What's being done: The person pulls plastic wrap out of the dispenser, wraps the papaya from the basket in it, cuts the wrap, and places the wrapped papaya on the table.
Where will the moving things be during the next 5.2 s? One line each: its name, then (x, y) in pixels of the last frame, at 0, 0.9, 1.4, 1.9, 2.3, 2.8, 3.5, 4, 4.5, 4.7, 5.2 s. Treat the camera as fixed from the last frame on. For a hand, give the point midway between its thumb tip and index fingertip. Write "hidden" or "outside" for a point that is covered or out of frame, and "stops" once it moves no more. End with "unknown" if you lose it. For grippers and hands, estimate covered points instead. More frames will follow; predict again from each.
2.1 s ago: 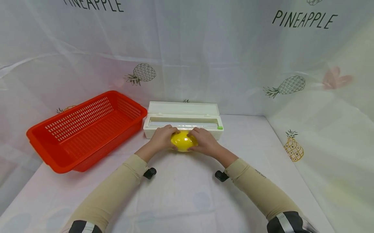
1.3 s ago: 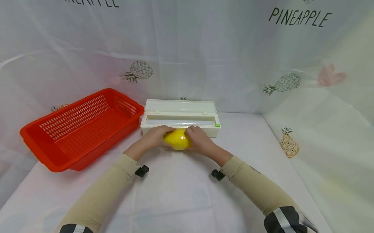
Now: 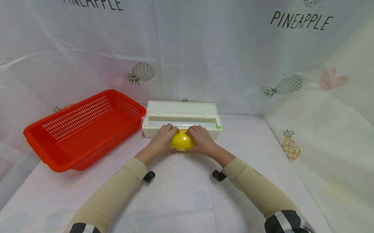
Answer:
clear plastic wrap sheet: (182, 134) (180, 129) (180, 129) (181, 131) (181, 131) (183, 133) (184, 136) (184, 137) (190, 138) (194, 138) (198, 135)
left hand: (178, 143) (176, 140) (176, 140) (178, 141) (177, 141) (175, 141) (176, 140) (176, 141) (179, 140) (182, 136) (195, 129)
right hand: (186, 144) (187, 141) (186, 141) (190, 141) (192, 140) (191, 138) (191, 141) (191, 142) (207, 133) (216, 129) (216, 126)

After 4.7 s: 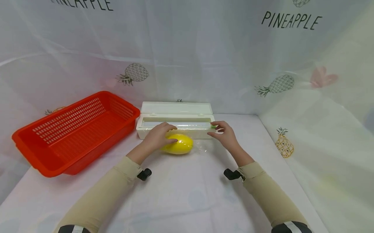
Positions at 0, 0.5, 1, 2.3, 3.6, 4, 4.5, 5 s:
green slide cutter: (213, 127) (213, 127) (213, 127) (214, 127) (200, 126) (190, 126) (179, 126) (166, 126)
left hand: (177, 137) (189, 129) (195, 126) (215, 128) (200, 129) (191, 129) (179, 130) (165, 130)

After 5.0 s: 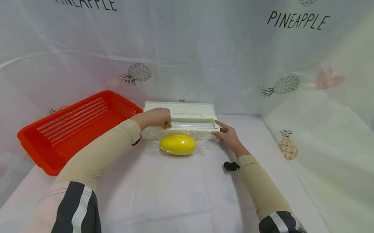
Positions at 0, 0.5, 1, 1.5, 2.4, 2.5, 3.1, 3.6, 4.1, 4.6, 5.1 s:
green slide cutter: (169, 126) (160, 127) (152, 126) (143, 126) hidden hidden hidden hidden hidden hidden hidden
left hand: (168, 130) (159, 130) (152, 130) (142, 129) (168, 127) (171, 129) (175, 130) stops
right hand: (215, 127) (215, 127) (215, 127) (216, 127) (215, 127) (215, 127) (215, 127) (219, 124) (201, 124) (188, 131) (186, 134)

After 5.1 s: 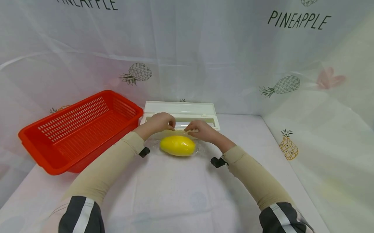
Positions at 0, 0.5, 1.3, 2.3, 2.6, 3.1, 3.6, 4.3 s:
left hand: (174, 131) (174, 131) (174, 140) (173, 143) (172, 144) (174, 143) (175, 143) (177, 148)
right hand: (187, 134) (186, 139) (186, 139) (185, 141) (185, 142) (185, 143) (182, 141) (185, 152)

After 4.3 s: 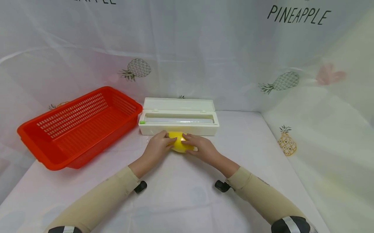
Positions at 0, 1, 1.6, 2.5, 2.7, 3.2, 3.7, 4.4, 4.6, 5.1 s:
yellow papaya: (178, 142) (177, 145) (178, 146) (181, 150) (182, 152) stops
clear plastic wrap sheet: (179, 142) (178, 145) (180, 148) (181, 154) (183, 157) stops
left hand: (176, 144) (166, 156) (171, 149) (182, 148) (185, 149) (188, 153) (188, 152) (187, 148) stops
right hand: (185, 148) (180, 143) (181, 145) (186, 152) (188, 153) (190, 153) (194, 167) (188, 190) (190, 191) (189, 184)

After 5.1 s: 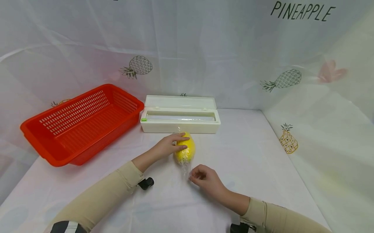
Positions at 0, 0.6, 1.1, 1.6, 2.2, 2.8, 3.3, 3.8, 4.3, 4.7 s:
yellow papaya: (185, 149) (186, 149) (186, 149) (186, 149) (188, 150) (190, 150) (191, 149) (193, 148) stops
clear plastic wrap sheet: (185, 156) (186, 156) (186, 156) (186, 156) (188, 156) (191, 157) (192, 155) (194, 155) stops
right hand: (191, 181) (193, 176) (196, 178) (194, 174) (193, 181) (194, 183) (196, 177) (199, 170) (201, 166) (203, 154)

